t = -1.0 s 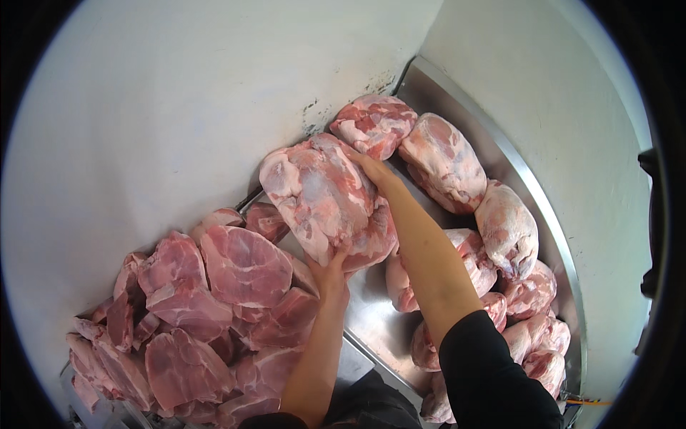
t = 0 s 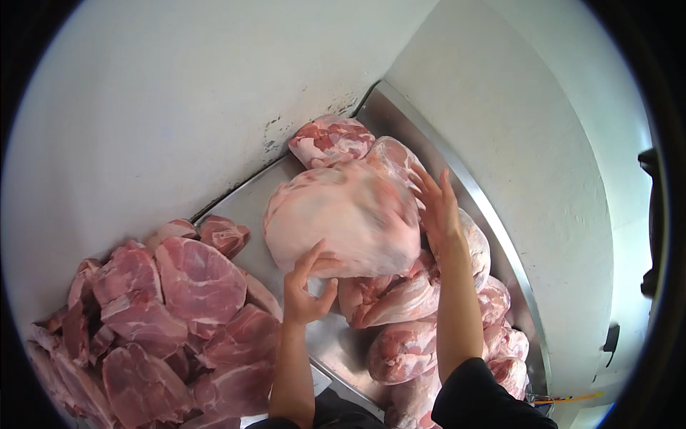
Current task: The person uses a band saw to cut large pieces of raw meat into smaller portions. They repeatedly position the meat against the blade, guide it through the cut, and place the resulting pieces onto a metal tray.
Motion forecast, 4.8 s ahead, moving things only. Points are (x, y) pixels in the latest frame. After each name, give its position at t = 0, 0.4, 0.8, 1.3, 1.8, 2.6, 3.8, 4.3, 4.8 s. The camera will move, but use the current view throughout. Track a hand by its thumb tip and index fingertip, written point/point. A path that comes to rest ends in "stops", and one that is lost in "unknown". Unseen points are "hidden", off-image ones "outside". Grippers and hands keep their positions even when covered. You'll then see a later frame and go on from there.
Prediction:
large raw pork leg with pale fat: (343, 220) (327, 220) (324, 220) (372, 321) outside hidden hidden hidden hidden
left hand: (338, 278)/(332, 245) (283, 209)/(255, 207) (279, 202)/(274, 193) outside/(196, 331) unknown
right hand: (442, 168)/(412, 164) (380, 205)/(385, 207) (387, 207)/(369, 205) (498, 275)/(486, 229) outside unknown

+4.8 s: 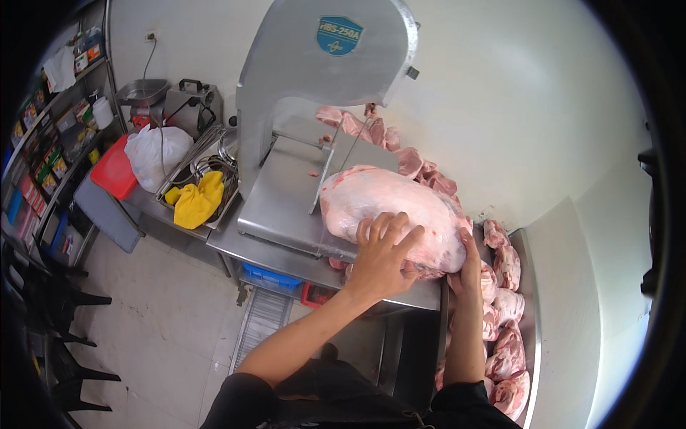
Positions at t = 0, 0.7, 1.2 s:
large raw pork leg with pale fat: (394, 214) (395, 205) (395, 194)
left hand: (408, 265)/(421, 232) (405, 251)/(417, 217) (402, 237)/(416, 203)
right hand: (464, 230)/(451, 223) (459, 218)/(446, 215) (457, 207)/(443, 207)

